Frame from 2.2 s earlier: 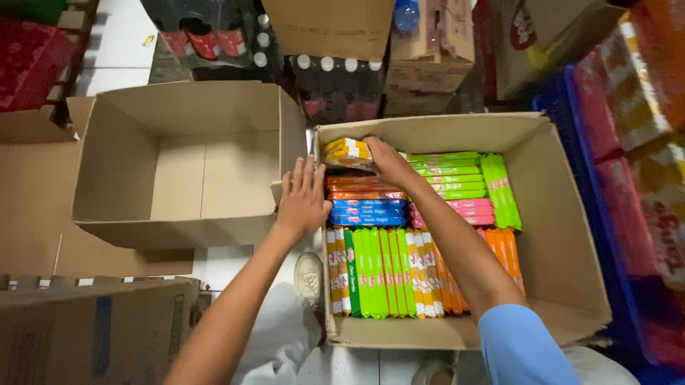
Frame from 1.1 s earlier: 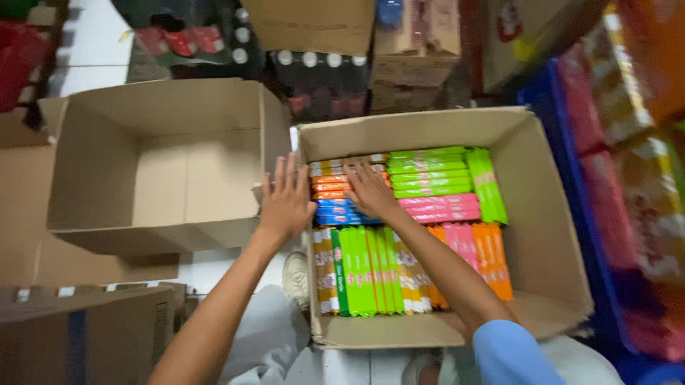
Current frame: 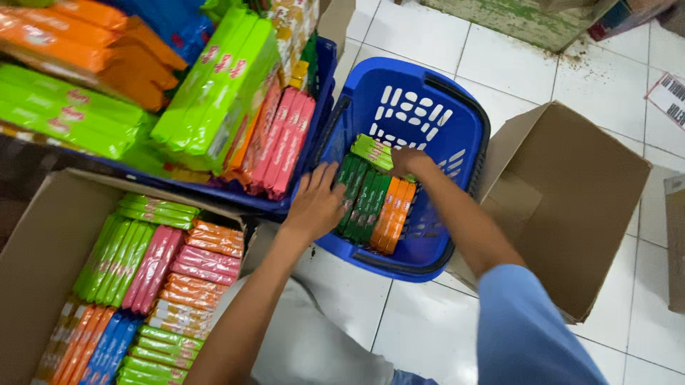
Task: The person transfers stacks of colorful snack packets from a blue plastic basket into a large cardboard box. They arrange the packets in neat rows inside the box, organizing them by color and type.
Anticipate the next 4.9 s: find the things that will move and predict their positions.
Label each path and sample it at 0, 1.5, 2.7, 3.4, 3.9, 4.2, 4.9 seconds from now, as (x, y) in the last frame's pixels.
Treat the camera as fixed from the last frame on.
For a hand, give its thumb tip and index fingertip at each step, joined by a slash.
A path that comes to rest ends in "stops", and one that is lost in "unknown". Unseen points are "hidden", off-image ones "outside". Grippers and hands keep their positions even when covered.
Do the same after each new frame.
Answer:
lime green wafer packet stack: (380, 156) (395, 152) (60, 350) (22, 358) stops
left hand: (343, 208)/(339, 193) (342, 206)/(338, 185) outside outside outside outside (313, 227)/(305, 220)
right hand: (386, 176)/(392, 152) (397, 164)/(400, 130) (63, 364)/(15, 352) (27, 370)/outside (34, 373)/(15, 371) (123, 331)/(134, 334) (364, 190)/(371, 189)

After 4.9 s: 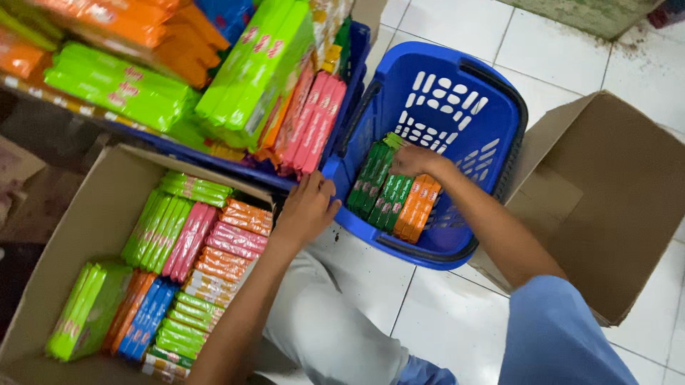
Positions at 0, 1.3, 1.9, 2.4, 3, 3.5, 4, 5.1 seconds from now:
dark green wafer packet stack: (371, 178) (379, 178) (197, 237) (91, 310) (103, 309) (113, 310) (106, 315) (106, 315)
left hand: (336, 202)/(329, 195) (342, 203)/(333, 188) (211, 277)/(153, 235) (98, 341)/(45, 328) (123, 325)/(77, 306) (122, 323)/(97, 299) (248, 245)/(241, 247) (344, 235)/(340, 220)
right hand: (388, 173)/(395, 173) (404, 183)/(376, 157) (189, 297)/(94, 255) (194, 298)/(190, 278) (171, 303)/(169, 279) (170, 311)/(160, 289) (290, 210)/(295, 217) (401, 222)/(379, 200)

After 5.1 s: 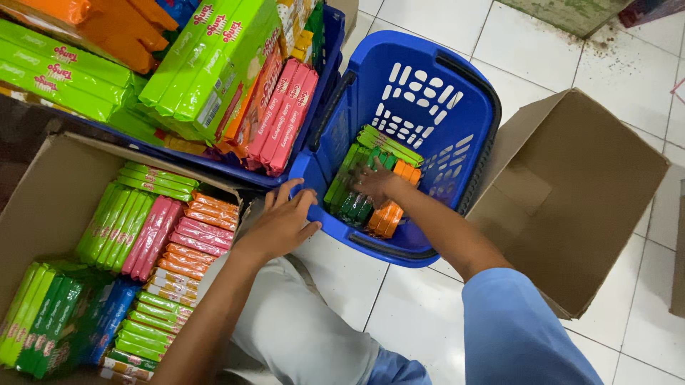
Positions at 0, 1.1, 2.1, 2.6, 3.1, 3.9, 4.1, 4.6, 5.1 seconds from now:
dark green wafer packet stack: (365, 190) (216, 252) (78, 331) (87, 325) stops
orange wafer packet stack: (392, 203) (392, 203) (392, 203) (392, 203) (392, 203) (392, 203) (392, 203) (387, 198) (367, 199)
left hand: (316, 225)/(313, 209) (222, 309)/(147, 235) (76, 359)/(39, 351) (75, 356)/(45, 329) (133, 336)/(98, 311) (361, 223)/(347, 205) (357, 213)/(343, 207) (358, 215)/(344, 212) (349, 240)/(326, 166)
right hand: (377, 211)/(355, 189) (238, 277)/(193, 233) (110, 299)/(100, 276) (105, 313)/(101, 285) (99, 295)/(98, 276) (413, 199)/(380, 172) (407, 207)/(370, 192) (390, 204)/(372, 198) (384, 217)/(374, 169)

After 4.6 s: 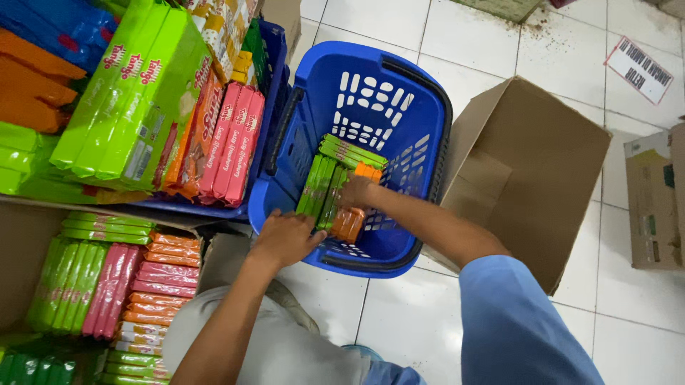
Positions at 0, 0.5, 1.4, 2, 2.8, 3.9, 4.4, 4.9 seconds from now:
orange wafer packet stack: (354, 203) (321, 222) outside outside outside (2, 296) stops
lime green wafer packet stack: (353, 154) (353, 154) (353, 154) (353, 154) (353, 154) (353, 154) (340, 158) (336, 154)
left hand: (324, 230)/(311, 227) (314, 262)/(278, 190) (12, 363)/outside (19, 306)/outside (9, 319)/outside (176, 275)/(167, 284) (284, 199)/(282, 175) (290, 206)/(282, 178)
right hand: (359, 207)/(342, 204) (347, 232)/(330, 184) (76, 340)/(109, 309) (83, 337)/(109, 307) (78, 335)/(100, 308) (198, 298)/(226, 294) (350, 166)/(351, 159) (331, 168)/(346, 148)

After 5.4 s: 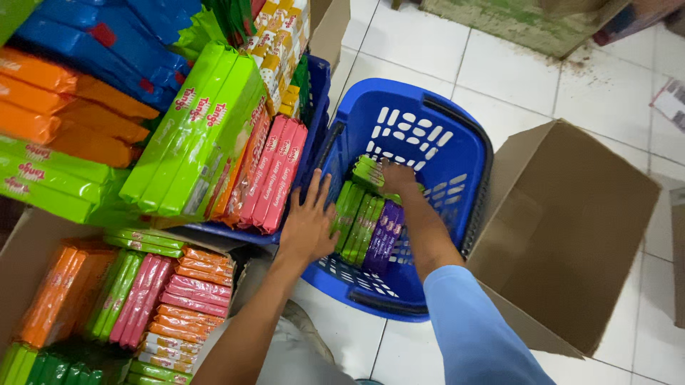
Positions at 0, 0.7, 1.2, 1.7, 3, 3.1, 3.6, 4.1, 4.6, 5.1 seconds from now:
lime green wafer packet stack: (376, 175) (258, 330) (66, 346) (71, 305) (74, 311) stops
lime green wafer packet stack: (346, 213) (346, 213) (346, 213) (346, 213) (346, 213) (346, 213) (346, 213) (338, 229) (345, 236) (365, 222)
left hand: (336, 233)/(331, 204) (268, 366)/(205, 290) outside (57, 327)/(39, 327) (147, 305)/(150, 301) (188, 304)/(191, 300) (314, 252)/(316, 231) (311, 258)/(316, 234) (307, 257)/(313, 235) (310, 253)/(305, 236)
right hand: (378, 191)/(386, 163) (291, 357)/(259, 303) (90, 327)/(78, 294) (107, 355)/(104, 328) (147, 331)/(168, 323) (170, 342)/(199, 339) (362, 222)/(372, 213) (342, 204)/(348, 180) (360, 177)/(371, 184) (363, 214)/(378, 177)

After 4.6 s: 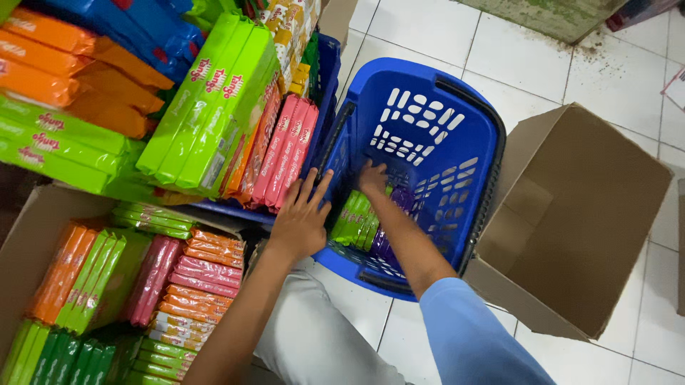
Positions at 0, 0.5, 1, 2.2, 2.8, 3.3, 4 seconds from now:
lime green wafer packet stack: (353, 214) (380, 193) (354, 243) (112, 278) (108, 287) (121, 290) (121, 290)
lime green wafer packet stack: (368, 233) (368, 233) (368, 233) (368, 233) (368, 233) (368, 233) (362, 221)
left hand: (321, 225)/(327, 204) (324, 220)/(319, 204) (341, 282)/(324, 198) (126, 290)/(95, 277) (132, 294)/(90, 280) (278, 242)/(266, 251) (337, 214)/(328, 211)
right hand: (369, 155)/(380, 164) (377, 184)/(393, 147) (365, 266)/(350, 197) (135, 304)/(139, 283) (135, 294)/(140, 276) (327, 233)/(342, 227) (373, 186)/(379, 185)

